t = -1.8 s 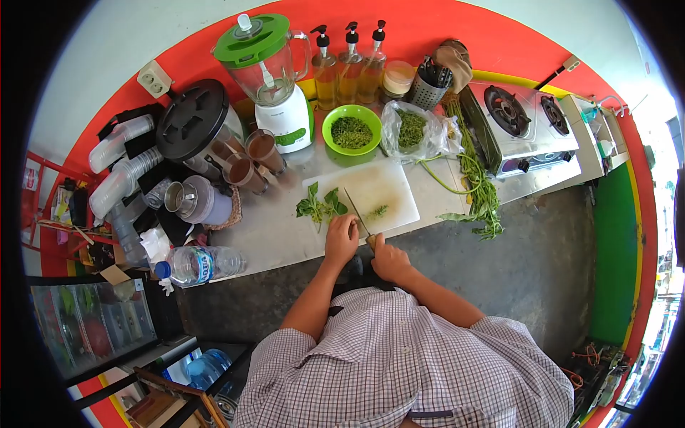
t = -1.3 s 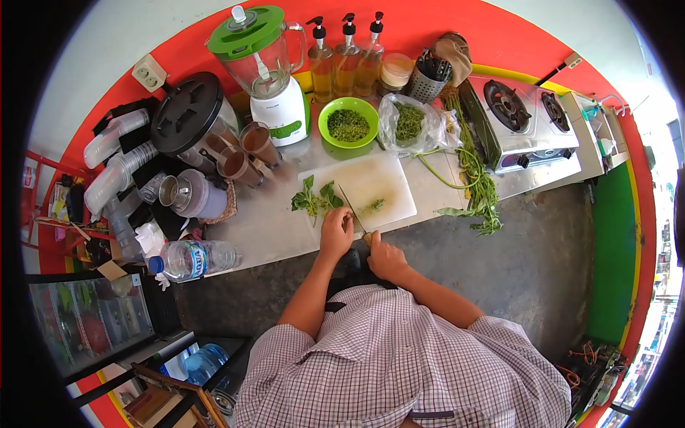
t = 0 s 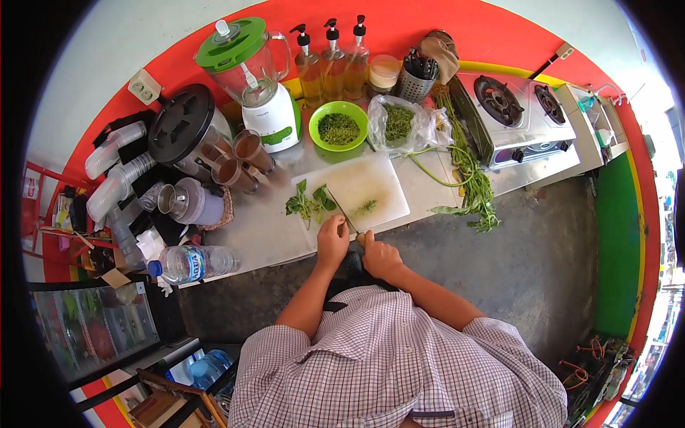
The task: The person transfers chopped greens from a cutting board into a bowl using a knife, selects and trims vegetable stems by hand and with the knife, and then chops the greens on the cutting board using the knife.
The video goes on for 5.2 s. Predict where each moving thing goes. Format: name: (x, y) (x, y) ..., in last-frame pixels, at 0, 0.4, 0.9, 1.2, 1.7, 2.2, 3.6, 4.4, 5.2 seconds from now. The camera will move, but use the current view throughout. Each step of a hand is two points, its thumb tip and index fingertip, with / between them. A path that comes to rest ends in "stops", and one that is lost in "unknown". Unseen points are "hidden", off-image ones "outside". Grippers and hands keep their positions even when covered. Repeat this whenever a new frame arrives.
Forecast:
kitchen knife with wooden handle: (346, 216) (347, 218) (370, 213) (381, 202) (362, 228) (384, 204) (386, 213) (383, 213) (372, 213)
broad green leaf: (322, 198) (322, 198) (322, 198) (322, 198) (322, 198) (322, 198) (334, 195) (358, 216) (359, 215)
small pile of chopped greens: (368, 207) (368, 207) (371, 204) (378, 196) stops
left hand: (346, 224)/(342, 219) (343, 226)/(341, 221) (342, 227)/(339, 220) (346, 225)/(343, 214) (338, 237)/(332, 230) (362, 243)/(349, 232) (343, 205)/(340, 200) (357, 222)/(353, 213) (358, 220)/(359, 212)
right hand: (366, 258)/(373, 241) (365, 258)/(373, 238) (380, 252)/(391, 237) (392, 240)/(402, 226) (394, 248)/(394, 233) (410, 229)/(411, 215) (406, 242)/(410, 235) (392, 239)/(400, 237) (380, 238)/(392, 235)

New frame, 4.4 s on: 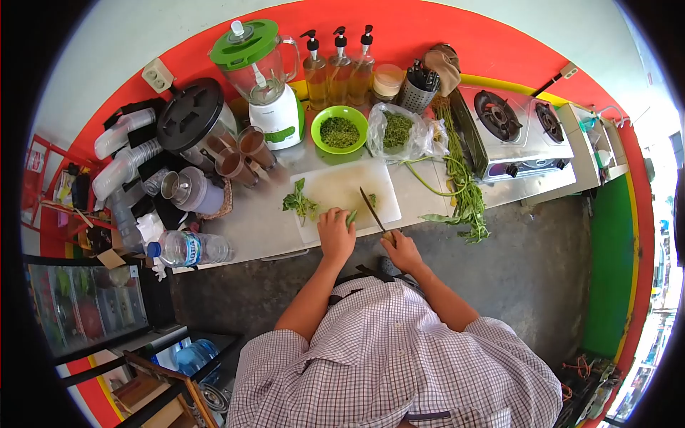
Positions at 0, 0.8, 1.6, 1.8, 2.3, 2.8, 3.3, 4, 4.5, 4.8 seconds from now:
kitchen knife with wooden handle: (376, 216) (365, 215) (364, 213) (363, 213) (362, 212) (362, 213) (359, 210) (358, 215) (356, 211) (354, 210)
right hand: (382, 241)/(390, 240) (370, 240)/(383, 237) (370, 242)/(382, 237) (369, 242)/(381, 236) (369, 237)/(381, 231) (368, 239)/(381, 234) (365, 236)/(378, 231) (374, 242)/(379, 236) (372, 237)/(376, 230) (371, 238)/(374, 230)

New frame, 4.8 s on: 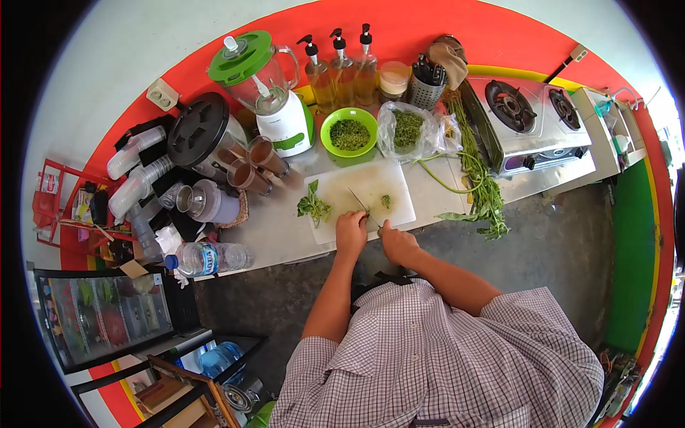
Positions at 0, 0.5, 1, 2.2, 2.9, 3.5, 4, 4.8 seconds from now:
right hand: (386, 240)/(390, 232) (389, 248)/(392, 240) (390, 247)/(391, 231) (390, 251)/(390, 232) (388, 250)/(389, 237) (387, 254)/(387, 241) (396, 245)/(398, 224) (376, 253)/(383, 233)

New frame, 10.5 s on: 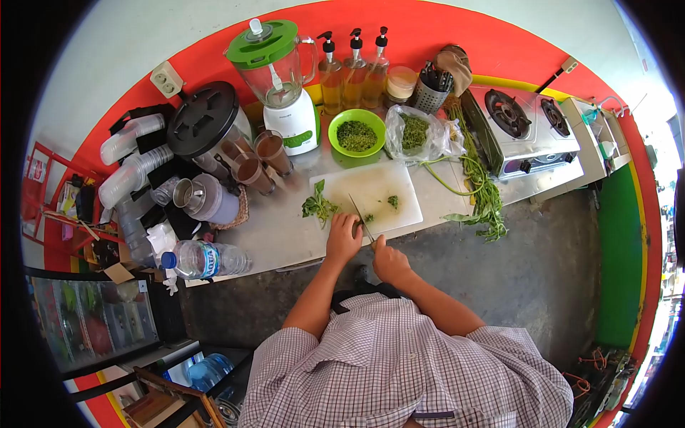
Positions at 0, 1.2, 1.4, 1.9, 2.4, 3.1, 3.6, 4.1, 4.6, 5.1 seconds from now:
kitchen knife with wooden handle: (363, 219) (360, 219) (361, 223) (359, 221) (358, 218) (394, 208) (386, 210) (378, 213) (398, 216) (405, 216)
small green leafy sprig: hidden hidden hidden hidden hidden (330, 214) (322, 223) (320, 234) (322, 237) (313, 233)
left hand: (360, 227)/(358, 220) (361, 229)/(360, 224) (360, 230)/(359, 224) (357, 231)/(357, 227) (352, 230)/(348, 227) (351, 230)/(348, 230) (327, 223)/(322, 218) (322, 240)/(318, 236) (315, 245)/(314, 240) (316, 233)/(313, 229)
right hand: (378, 258)/(384, 245) (376, 251)/(382, 238) (377, 257)/(383, 243) (374, 255)/(381, 235) (369, 256)/(377, 242) (405, 244)/(412, 226) (397, 248)/(404, 224) (397, 245)/(400, 229) (405, 251)/(412, 242) (411, 252)/(418, 244)

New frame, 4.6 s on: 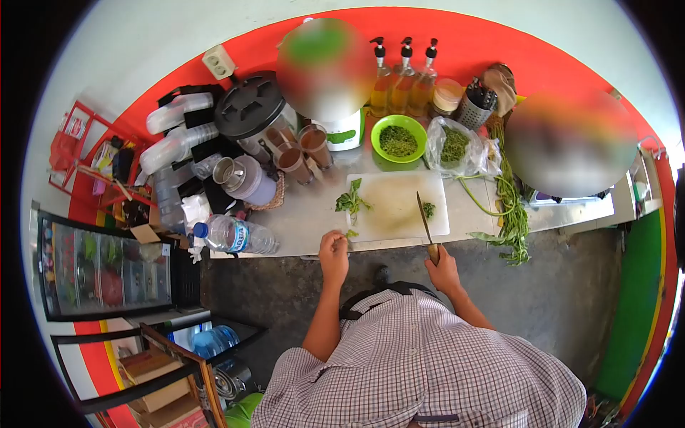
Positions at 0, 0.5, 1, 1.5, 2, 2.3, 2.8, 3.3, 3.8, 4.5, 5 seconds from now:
kitchen knife with wooden handle: (426, 225) (432, 226) (404, 230) (428, 220) (409, 221) (404, 221) stops
small green leafy sprig: (350, 233) (342, 227) (341, 232) (385, 220) (394, 227) stops
left hand: (343, 239)/(343, 235) (346, 228)/(344, 224) (344, 232)/(341, 226) (392, 224)/(389, 218) (401, 227)/(401, 225) stops
right hand: (427, 260)/(435, 253) (432, 261)/(441, 255) (415, 257)/(424, 251) (431, 250)/(440, 246) (415, 250)/(424, 244) (412, 251)/(423, 244) (411, 257)/(423, 249) (411, 259)/(422, 250) (419, 260)/(423, 244) stops

